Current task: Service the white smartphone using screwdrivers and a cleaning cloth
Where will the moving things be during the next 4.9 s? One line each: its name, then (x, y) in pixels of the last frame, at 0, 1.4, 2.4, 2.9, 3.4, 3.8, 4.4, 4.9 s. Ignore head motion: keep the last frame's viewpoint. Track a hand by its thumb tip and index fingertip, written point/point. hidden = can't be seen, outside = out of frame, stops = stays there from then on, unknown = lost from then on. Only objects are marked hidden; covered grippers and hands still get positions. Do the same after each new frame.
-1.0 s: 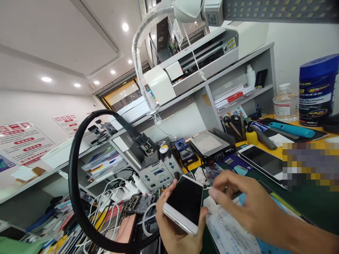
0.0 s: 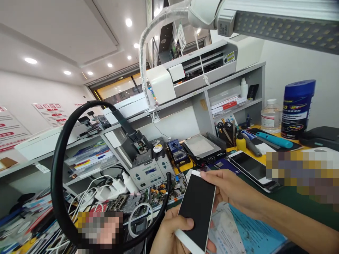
white smartphone: (197, 210) (187, 208) (189, 208) (180, 200) (180, 198) (175, 196) (172, 197) (176, 198)
left hand: (196, 215)/(205, 209) (172, 191)/(201, 197) (175, 198)/(205, 207) (175, 199)/(175, 181) (174, 196)/(173, 180) (171, 194)/(169, 181) (167, 195)/(169, 186) (168, 193)/(178, 191)
right hand: (198, 173)/(195, 188) (196, 196)/(188, 190) (197, 194)/(186, 186) (200, 218)/(188, 179) (204, 230)/(187, 184) (204, 217)/(199, 203) (204, 212)/(213, 221) (203, 208)/(213, 218)

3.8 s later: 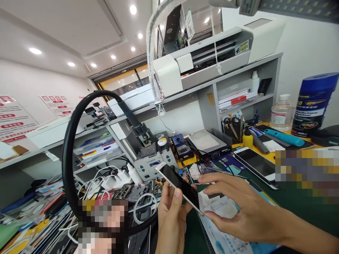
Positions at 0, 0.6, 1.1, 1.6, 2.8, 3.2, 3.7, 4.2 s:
left hand: (177, 185)/(174, 173) (173, 187)/(175, 178) (173, 185)/(183, 183) (174, 183)/(188, 182) (170, 183)/(184, 181) stops
right hand: (210, 209)/(206, 195) (210, 204)/(219, 213) (210, 200)/(220, 210) (209, 197)/(221, 208) (209, 195)/(224, 207) (209, 197)/(224, 209) stops

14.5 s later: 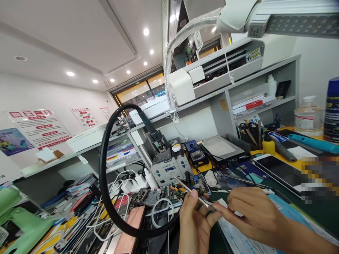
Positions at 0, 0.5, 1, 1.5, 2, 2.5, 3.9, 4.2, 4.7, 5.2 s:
white smartphone: (195, 193) (200, 194) (201, 197) (203, 197) (201, 197) (202, 194) (202, 200) (202, 202) (203, 203) (220, 235)
left hand: (195, 188)/(198, 192) (193, 193)/(201, 190) (194, 199)/(198, 183) (201, 200)/(208, 188) (200, 200)/(201, 183) (195, 191)/(203, 186) (188, 192)/(216, 191) (189, 192)/(223, 196) (190, 190)/(223, 200) (206, 192)/(238, 230)
right hand: (219, 202)/(235, 219) (220, 209)/(238, 227) (223, 220)/(241, 236) (228, 224)/(247, 237) (228, 224)/(247, 237) (223, 205)/(240, 222) (225, 211)/(246, 224) (225, 211)/(244, 223) (226, 209)/(233, 213) (248, 253)/(203, 217)

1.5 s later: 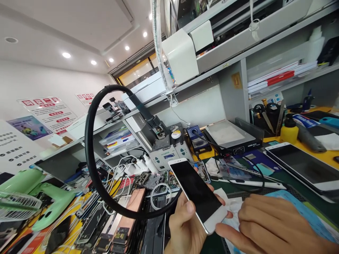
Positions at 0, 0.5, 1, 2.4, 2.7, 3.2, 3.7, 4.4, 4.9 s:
white smartphone: (197, 193) (195, 193) (196, 191) (196, 196) (196, 197) (197, 199) (211, 242) (232, 232) (244, 219)
left hand: (193, 199)/(204, 184) (192, 200)/(197, 176) (188, 186)/(198, 182) (182, 185)/(214, 187) (183, 185)/(222, 192) (184, 184)/(221, 198) (200, 189)/(233, 236) (216, 186)/(257, 244) (244, 216)/(227, 179)
right hand: (223, 223)/(243, 240) (223, 223)/(244, 240) (219, 206)/(237, 225) (221, 211)/(244, 227) (221, 211)/(243, 226) (222, 210)/(230, 215) outside/(188, 229) outside/(210, 231) (238, 196)/(216, 168)

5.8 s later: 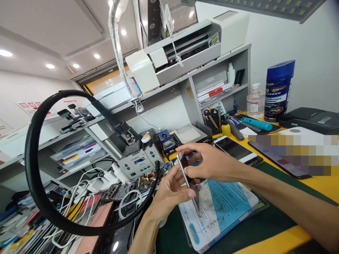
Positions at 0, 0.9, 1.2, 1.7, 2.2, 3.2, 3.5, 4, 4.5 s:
white smartphone: (189, 183) (189, 183) (189, 183) (189, 182) (187, 181) (189, 179) (189, 179) (185, 182) (184, 178)
left hand: (197, 190)/(192, 160) (202, 203)/(191, 161) (202, 202)/(189, 161) (201, 200)/(188, 161) (203, 205)/(190, 160) (203, 200)/(188, 161) (203, 202)/(188, 161) (187, 176)/(187, 162) (185, 173)/(183, 159)
right hand: (187, 170)/(175, 150) (185, 173)/(173, 149) (187, 175)/(173, 150) (186, 174)/(173, 149) (188, 181)/(175, 147) (189, 183)/(175, 150) (187, 184)/(175, 150) (181, 186)/(172, 151) (187, 191)/(171, 163)

